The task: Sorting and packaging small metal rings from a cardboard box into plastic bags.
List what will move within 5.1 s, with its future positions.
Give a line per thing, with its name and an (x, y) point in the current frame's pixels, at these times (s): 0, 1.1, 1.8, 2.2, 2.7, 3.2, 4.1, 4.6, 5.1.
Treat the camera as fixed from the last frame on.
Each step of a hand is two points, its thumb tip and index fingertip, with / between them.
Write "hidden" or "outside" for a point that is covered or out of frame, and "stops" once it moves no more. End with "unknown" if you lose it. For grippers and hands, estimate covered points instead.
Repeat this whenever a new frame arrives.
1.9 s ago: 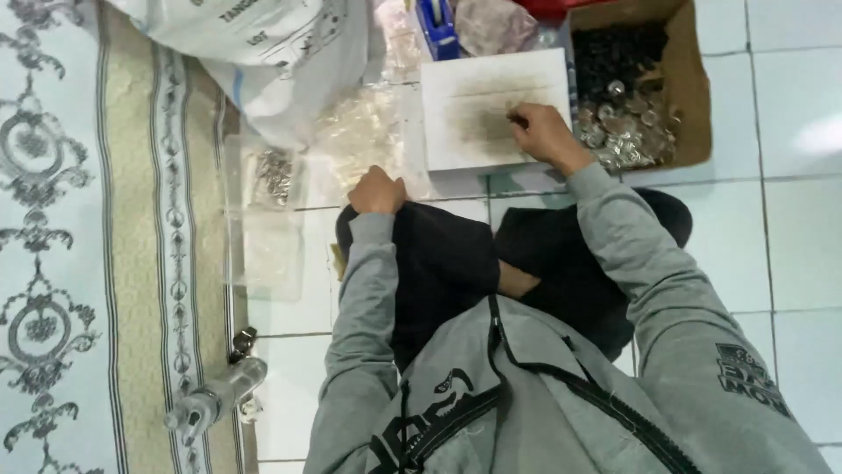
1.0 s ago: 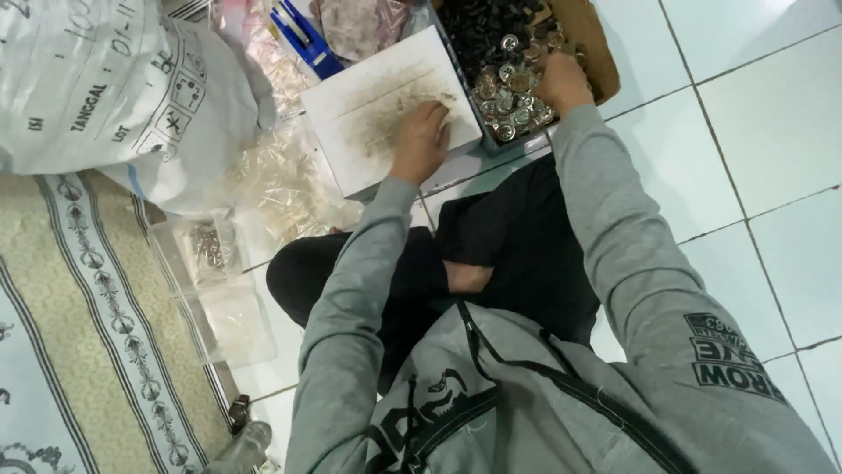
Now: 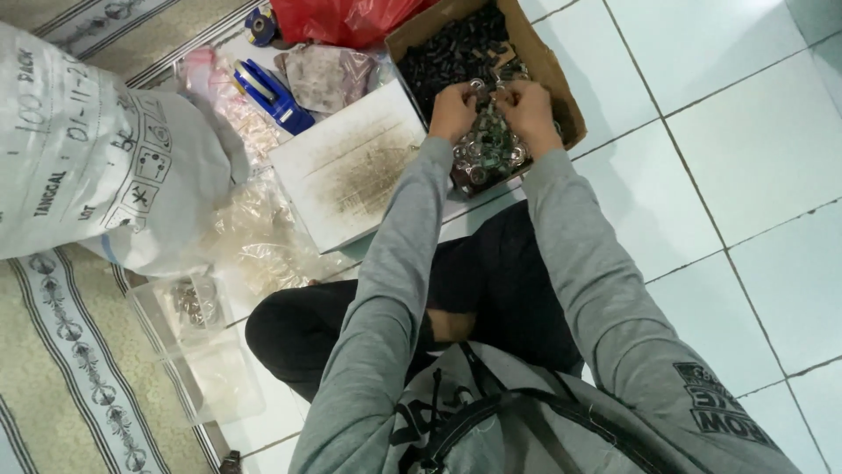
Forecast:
silver metal ring: (475, 88) (363, 152) stops
copper-toned metal ring: (504, 92) (388, 147) stops
silver metal ring: hidden hidden hidden hidden (452, 105) (386, 166) (377, 161) stops
silver metal ring: hidden hidden hidden (495, 112) (495, 81) (399, 156) (392, 163) (392, 163) hidden
left hand: (470, 101)/(473, 92) (370, 155)/(355, 142) (436, 143)/(435, 131) (464, 113)/(466, 102) (447, 110)/(450, 102) (379, 168)/(378, 164) (386, 189)/(382, 177) (391, 189)/(387, 176) (433, 119)/(430, 108)
right hand: (502, 105)/(503, 97) (419, 136)/(412, 128) (479, 139)/(484, 133) (494, 121)/(498, 113) (498, 80)/(498, 83) (408, 151)/(406, 145) (491, 115)/(487, 103) (467, 126)/(464, 113) (471, 103)/(477, 96)

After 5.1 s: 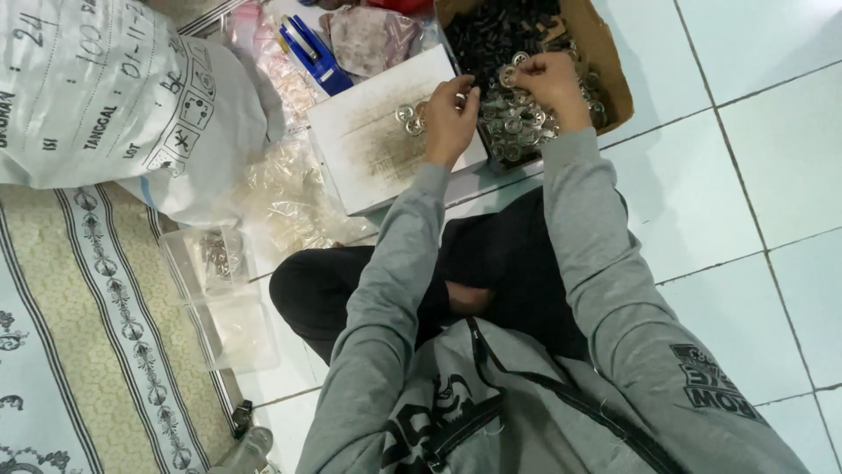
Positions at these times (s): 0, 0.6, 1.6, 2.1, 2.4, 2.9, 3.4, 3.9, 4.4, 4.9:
silver metal ring: (460, 97) (454, 93) (414, 135) (411, 152) (425, 150) stops
silver metal ring: (508, 76) (500, 74) (424, 125) (437, 134) stops
left hand: (475, 92)/(472, 81) (445, 99)/(447, 93) (427, 139)/(415, 125) (420, 161)/(402, 145) (425, 164)/(415, 157) (427, 205)/(422, 189) (473, 144)/(475, 124) (498, 109)/(504, 104) (501, 99)/(506, 91) (508, 104)/(506, 90)
right hand: (512, 80)/(519, 74) (509, 78)/(502, 69) (436, 125)/(437, 125) (436, 110)/(435, 108) (436, 110)/(434, 101) (489, 124)/(488, 116) (553, 114)/(553, 98) (535, 133)/(531, 121) (540, 120)/(542, 118) (518, 101)/(524, 103)

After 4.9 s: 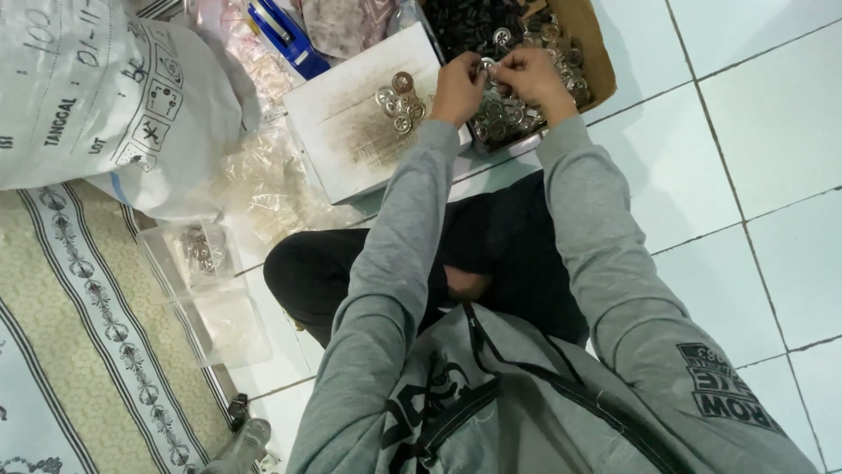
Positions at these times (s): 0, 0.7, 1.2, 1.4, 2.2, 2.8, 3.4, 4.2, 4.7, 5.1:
silver metal ring: (485, 65) (471, 73) (452, 88) (450, 98) (405, 130) (409, 139) hidden hidden hidden hidden
left hand: (482, 76)/(480, 61) (470, 81)/(470, 74) (453, 94)/(452, 88) (449, 105)/(447, 97) (405, 138)/(402, 129) (412, 148)/(406, 133) (427, 163)/(429, 149) (515, 69)/(517, 52) (519, 55)/(519, 52) (521, 56)/(516, 56)
right hand: (493, 72)/(498, 74) (510, 103)/(512, 103) (504, 118)/(493, 107) (507, 123)/(497, 112) (446, 114)/(452, 102) (443, 132)/(436, 109) (557, 86)/(556, 68) (546, 52)/(542, 51) (548, 57)/(546, 55) (558, 50)/(557, 46)

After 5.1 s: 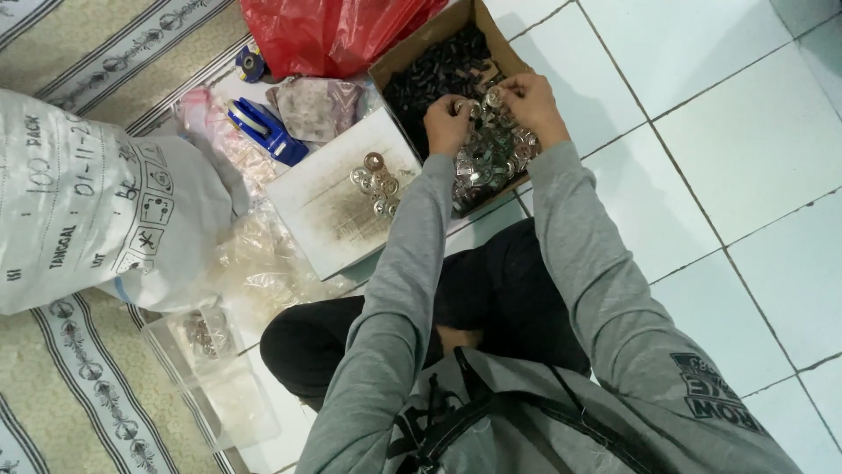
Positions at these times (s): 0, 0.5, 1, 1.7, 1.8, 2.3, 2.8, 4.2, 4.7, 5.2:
silver metal ring: (471, 109) (452, 102) (399, 128) (328, 187) (329, 185) (327, 173) (320, 164) stops
silver metal ring: (493, 97) (469, 101) (422, 119) (349, 169) (348, 171) hidden hidden hidden hidden hidden
left hand: (469, 105)/(466, 105) (454, 97)/(459, 96) (394, 129)/(391, 122) (337, 186)/(328, 180) (338, 184)/(329, 178) (334, 182)/(323, 159) (435, 181)/(434, 168) (449, 123)/(450, 118) (453, 121)/(454, 120) (449, 124)/(450, 125)
right hand: (503, 95)/(501, 91) (476, 96)/(487, 103) (428, 116)/(423, 111) (359, 185)/(355, 180) (356, 186)/(353, 181) (400, 148)/(393, 141) (513, 133)/(512, 118) (486, 114)/(489, 109) (495, 117)/(486, 114) (480, 106)/(486, 111)

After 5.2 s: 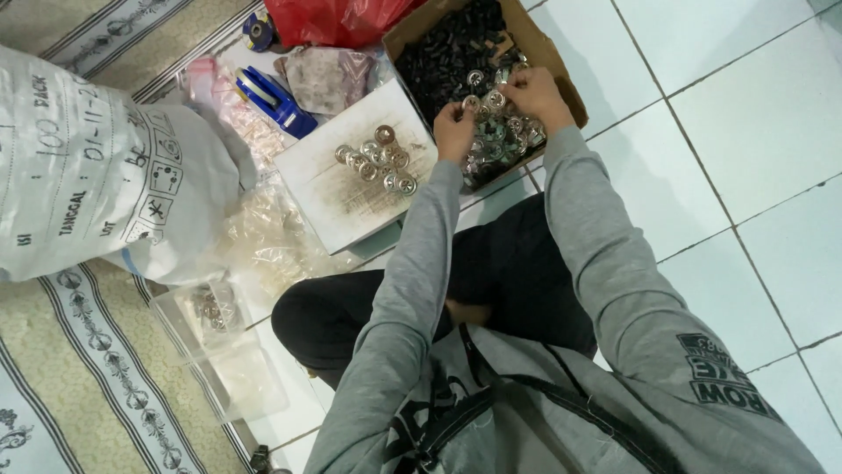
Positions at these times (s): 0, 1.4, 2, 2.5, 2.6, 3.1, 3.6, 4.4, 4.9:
copper-toned metal ring: (471, 104) (461, 102) (460, 103) (443, 109) (431, 123) (361, 167) (357, 164) hidden hidden
silver metal ring: (495, 99) (514, 61) (512, 83) (455, 98) (441, 112) (395, 150) (377, 152) hidden hidden
left hand: (469, 108)/(469, 110) (457, 106)/(451, 98) (457, 109)/(453, 99) (444, 116)/(444, 109) (434, 127)/(431, 120) (360, 166)/(356, 161) (354, 167)/(351, 161) (343, 153)/(332, 145) (441, 150)/(442, 136)
right hand: (501, 91)/(507, 96) (517, 82)/(518, 69) (517, 89)/(516, 71) (463, 103)/(466, 97) (449, 117)/(451, 114) (399, 148)/(399, 144) (379, 148)/(377, 143) (395, 138)/(392, 133) (531, 100)/(548, 84)

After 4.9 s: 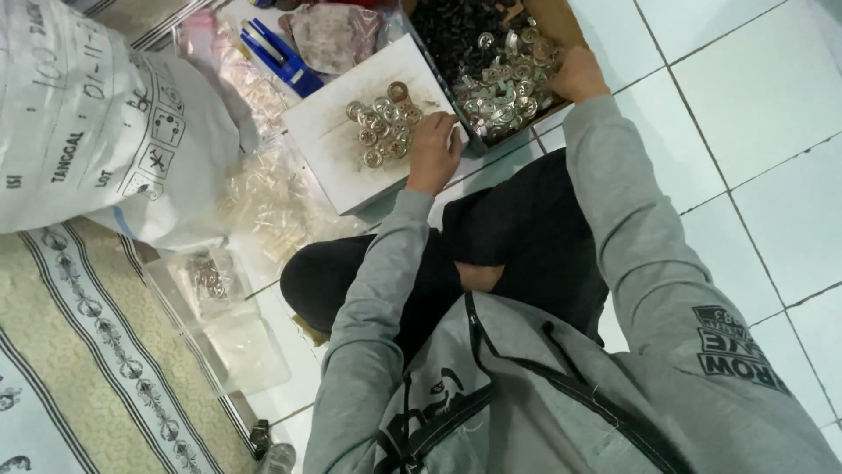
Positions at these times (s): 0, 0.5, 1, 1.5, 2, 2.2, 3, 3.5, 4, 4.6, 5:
silver metal ring: hidden hidden hidden (513, 66) (478, 79) (468, 84) (339, 142) hidden hidden hidden hidden
silver metal ring: hidden hidden hidden (532, 77) (489, 72) (479, 68) (381, 124) hidden hidden hidden hidden
left hand: (456, 133)/(458, 118) (515, 70)/(522, 59) (525, 85)/(520, 72) (515, 73)/(513, 63) (487, 79)/(482, 79) (470, 85)/(472, 77) (339, 149)/(339, 134) (331, 141)/(328, 131) (329, 144)/(328, 129) (333, 143)/(334, 138) (334, 144)/(334, 145)
right hand: (544, 88)/(562, 73) (551, 94)/(552, 88) (553, 97)/(551, 90) (538, 83)/(539, 82) (496, 75)/(495, 69) (487, 72)/(489, 71) (385, 131)/(385, 125) (373, 125)/(367, 119) (370, 128)/(363, 121) (371, 125)/(361, 116) (376, 131)/(372, 118)

